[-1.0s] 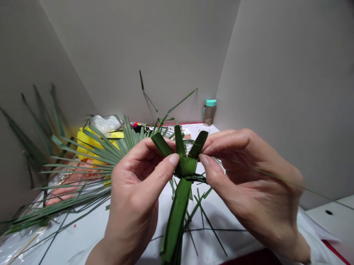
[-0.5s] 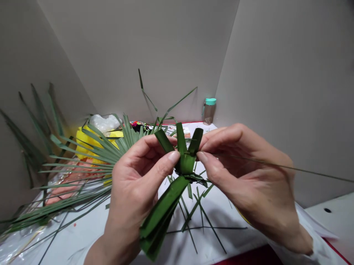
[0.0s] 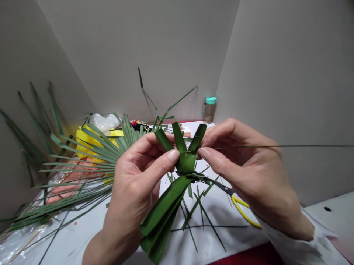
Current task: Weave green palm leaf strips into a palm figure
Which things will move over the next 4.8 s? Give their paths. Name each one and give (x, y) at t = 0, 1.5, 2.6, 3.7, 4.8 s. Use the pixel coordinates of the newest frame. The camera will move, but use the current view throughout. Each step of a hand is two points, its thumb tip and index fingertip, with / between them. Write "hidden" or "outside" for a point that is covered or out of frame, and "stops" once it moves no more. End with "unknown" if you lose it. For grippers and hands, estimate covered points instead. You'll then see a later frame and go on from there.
woven green palm leaf figure: (184, 175) (189, 175) (195, 179) (190, 176) (190, 172)
long thin palm strip: (271, 146) (270, 152) (282, 165) (274, 170) (283, 182)
left hand: (185, 147)/(181, 137) (192, 149)/(187, 139) (196, 156)/(191, 144) (188, 146)/(185, 141) (183, 144)/(182, 137)
right hand: (195, 149)/(205, 152) (184, 151)/(187, 146) (198, 146)/(196, 143) (203, 151)/(203, 151) (200, 152)/(202, 153)

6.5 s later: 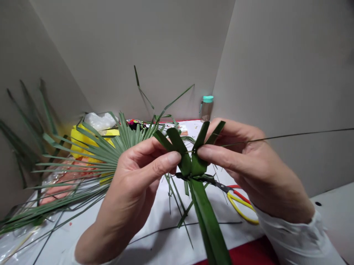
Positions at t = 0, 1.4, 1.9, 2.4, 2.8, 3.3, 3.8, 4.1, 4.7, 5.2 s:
woven green palm leaf figure: (195, 178) (181, 178) (189, 180) (188, 180) (189, 180) (189, 183) (183, 176) (183, 176) (181, 178) (184, 175)
long thin palm strip: (271, 138) (274, 166) (270, 172) (267, 178) (272, 178) (272, 186) (272, 203) (269, 204) (255, 231) (264, 226)
left hand: (184, 148)/(190, 140) (181, 148)/(174, 133) (182, 148)/(175, 139) (180, 146)/(175, 141) (178, 148)/(176, 143) (179, 150)/(175, 147) (177, 149)/(173, 145) (178, 150)/(174, 144) (176, 157)/(185, 149) (178, 153)/(178, 144)
right hand: (192, 153)/(198, 150) (192, 152)/(211, 164) (193, 150)/(193, 148) (195, 157)/(200, 163) (199, 158)/(205, 168) (200, 160)/(206, 174) (188, 156)/(199, 162) (191, 155)/(197, 161) (194, 173)/(200, 178) (196, 168)/(198, 172)

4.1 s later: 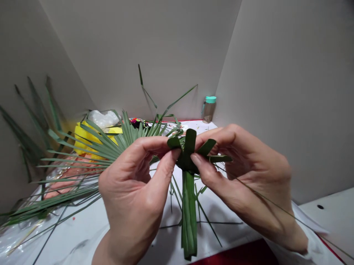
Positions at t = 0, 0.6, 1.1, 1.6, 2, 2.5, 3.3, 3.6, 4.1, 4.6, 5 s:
woven green palm leaf figure: (189, 174) (186, 176) (188, 173) (189, 175) (197, 176) (208, 182) (193, 173) (189, 169) (175, 159) (170, 168) (168, 165)
long thin palm strip: (274, 203) (259, 228) (268, 224) (267, 224) (277, 177) (282, 143) (301, 144) (314, 151) (294, 135) (279, 148) (276, 143)
left hand: (183, 148)/(181, 142) (181, 155)/(191, 147) (182, 152)/(184, 142) (180, 153)/(184, 146) (192, 150)/(190, 146) (196, 152)/(197, 142) (177, 146)/(177, 143) (187, 148)/(180, 143) (173, 138)/(163, 133) (182, 141)/(170, 121) (180, 138)/(165, 101)
right hand: (196, 154)/(203, 160) (199, 171)/(206, 176) (200, 167)/(203, 170) (200, 165)/(202, 168) (196, 159)/(213, 163) (205, 164)/(215, 161) (193, 143)/(177, 133) (189, 147)/(178, 138) (207, 133)/(223, 149) (198, 145)/(206, 159) (205, 134)/(221, 154)

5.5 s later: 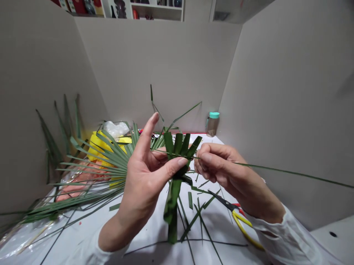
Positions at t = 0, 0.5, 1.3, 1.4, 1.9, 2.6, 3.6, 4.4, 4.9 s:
woven green palm leaf figure: (178, 175) (176, 173) (178, 162) (177, 165) (172, 166) (153, 154) (200, 111) (194, 138) (194, 142)
long thin palm strip: (257, 167) (251, 162) (259, 168) (257, 165) (251, 160) hidden (238, 179) (231, 120) (231, 151)
left hand: (190, 156)/(159, 113) (188, 154)/(148, 115) (182, 145)/(179, 140) (184, 147)/(183, 149) (184, 150)/(181, 152) (162, 138)/(163, 140) (152, 114)/(146, 104) (192, 121)/(190, 124) (204, 127)/(206, 131)
right hand: (196, 154)/(208, 172) (199, 152)/(211, 168) (195, 147)/(202, 162) (194, 149)/(202, 164) (192, 153)/(202, 167) (174, 190)/(182, 196) (213, 116)/(222, 107) (185, 152)/(195, 135) (225, 133)/(224, 129)

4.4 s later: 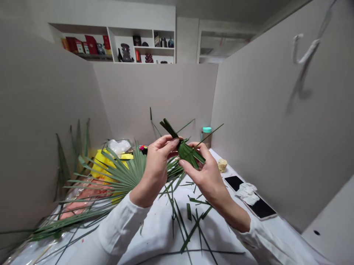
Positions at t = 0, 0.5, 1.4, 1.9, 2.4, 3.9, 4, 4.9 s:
woven green palm leaf figure: (184, 149) (185, 152) (199, 164) (202, 167) (202, 165) (201, 166) (202, 166) (201, 170)
long thin palm strip: (207, 136) (210, 157) (224, 186) (227, 184) (230, 188) (230, 198) (230, 198) (237, 197)
left hand: (182, 138)/(181, 139) (191, 142)/(193, 144) (202, 156)/(208, 157) (205, 158)/(207, 161) (205, 158)/(207, 160) (205, 155)/(206, 158) (206, 155)/(208, 156) (208, 159)/(208, 158)
right hand: (179, 160)/(185, 147) (206, 145)/(206, 142) (201, 153)/(198, 153) (204, 155)/(203, 151) (203, 151)/(206, 154) (208, 148)/(209, 145) (208, 148)/(210, 144) (213, 146)/(215, 138)

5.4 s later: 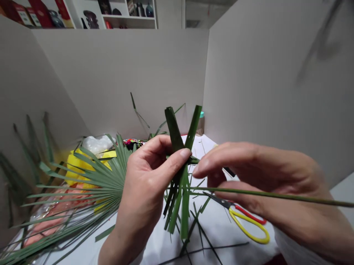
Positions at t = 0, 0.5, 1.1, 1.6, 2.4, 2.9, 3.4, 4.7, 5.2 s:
woven green palm leaf figure: (182, 169) (181, 168) (189, 166) (188, 166) (196, 163) (196, 163) (201, 164) (198, 166) (198, 167)
long thin palm strip: (260, 194) hidden (278, 161) (228, 150) (213, 154) (212, 153) (210, 150) (205, 152) (206, 153)
left hand: (193, 148)/(191, 149) (197, 145)/(192, 148) (197, 144)/(194, 147) (198, 146)/(196, 144) (200, 145)/(205, 140) (197, 146)/(200, 140) (204, 147)/(207, 140) stops

